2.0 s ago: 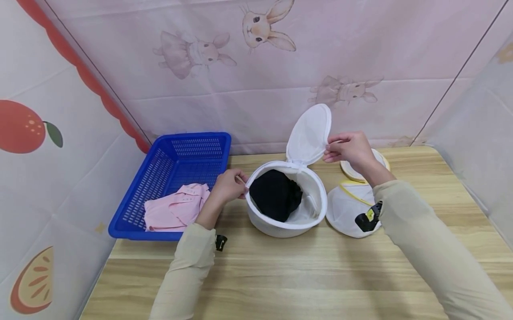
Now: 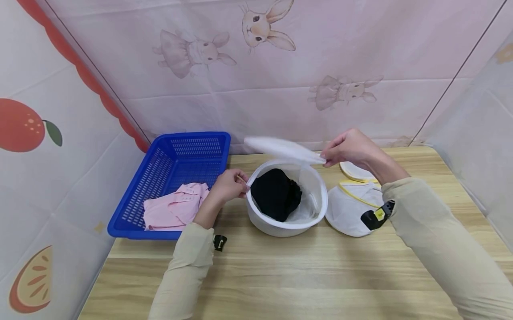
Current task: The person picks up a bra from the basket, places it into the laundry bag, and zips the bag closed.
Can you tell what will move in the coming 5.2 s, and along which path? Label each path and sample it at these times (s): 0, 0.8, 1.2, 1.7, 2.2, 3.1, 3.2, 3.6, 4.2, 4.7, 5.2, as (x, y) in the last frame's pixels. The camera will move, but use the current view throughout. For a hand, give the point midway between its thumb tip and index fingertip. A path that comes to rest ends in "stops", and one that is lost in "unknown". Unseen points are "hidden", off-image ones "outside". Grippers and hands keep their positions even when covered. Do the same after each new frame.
white mesh laundry bag: (287, 192) (287, 194) (287, 194) (286, 196) (286, 198) (287, 202) (288, 203) (288, 204) stops
right hand: (317, 157) (322, 178) (320, 186) (318, 188) (319, 183) (307, 173) (307, 174) (307, 177) stops

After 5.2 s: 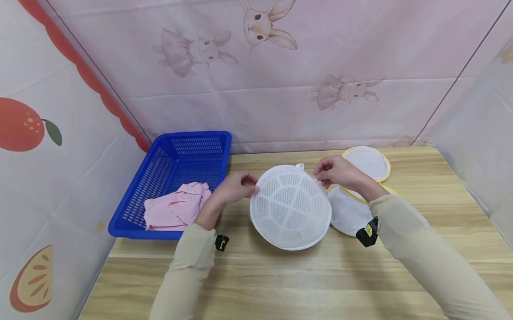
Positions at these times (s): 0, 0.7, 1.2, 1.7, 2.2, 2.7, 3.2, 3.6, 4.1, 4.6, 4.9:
left hand: (255, 186) (260, 181) (258, 185) (255, 184) (251, 186) (258, 176) (264, 175) (262, 178) (258, 177) (251, 178) (256, 174)
right hand: (312, 177) (312, 178) (312, 175) (315, 175) (317, 178) (314, 174) (312, 164) (307, 162) (314, 163) (324, 168) (321, 167)

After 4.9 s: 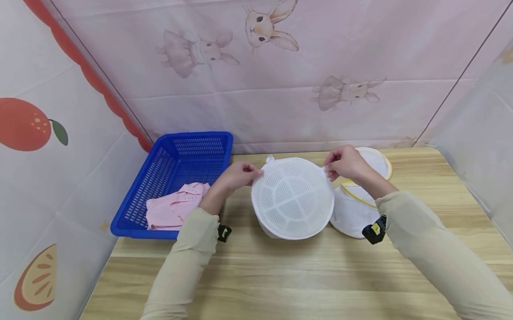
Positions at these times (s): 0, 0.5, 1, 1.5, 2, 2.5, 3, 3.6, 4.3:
left hand: (257, 174) (259, 170) (258, 171) (256, 170) (251, 171) (247, 177) (247, 162) (258, 167) (260, 174)
right hand: (322, 168) (316, 162) (316, 158) (318, 158) (321, 164) (322, 166) (323, 167) (321, 168) (318, 168)

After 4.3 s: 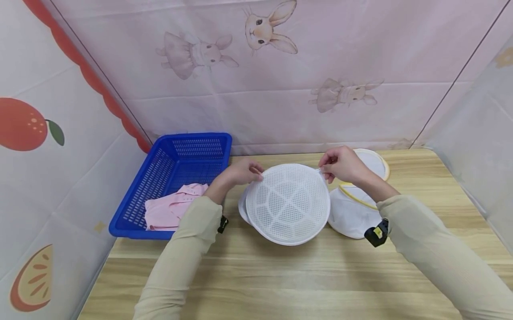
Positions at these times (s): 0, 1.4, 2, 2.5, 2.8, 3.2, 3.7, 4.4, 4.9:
white mesh laundry bag: (286, 204) (300, 204) (296, 204) (291, 205) (294, 205) (294, 206) (293, 207) (293, 209) (289, 206)
left hand: (259, 175) (265, 186) (261, 181) (255, 182) (257, 184) (260, 176) (265, 175) (262, 179) (256, 176)
right hand: (317, 169) (314, 159) (317, 161) (322, 167) (322, 166) (316, 166) (313, 165) (311, 165) (318, 167)

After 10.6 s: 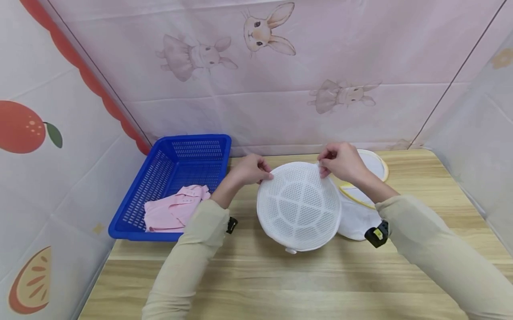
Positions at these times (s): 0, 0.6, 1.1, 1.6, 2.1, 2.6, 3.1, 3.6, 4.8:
white mesh laundry bag: (299, 206) (300, 206) (294, 203) (294, 200) (298, 202) (298, 201) (298, 197) (294, 195) (302, 199)
left hand: (267, 176) (266, 173) (257, 174) (259, 173) (267, 172) (269, 171) (267, 168) (259, 167) (271, 169)
right hand: (316, 162) (319, 162) (327, 167) (323, 165) (320, 161) (315, 157) (315, 153) (322, 158) (311, 154)

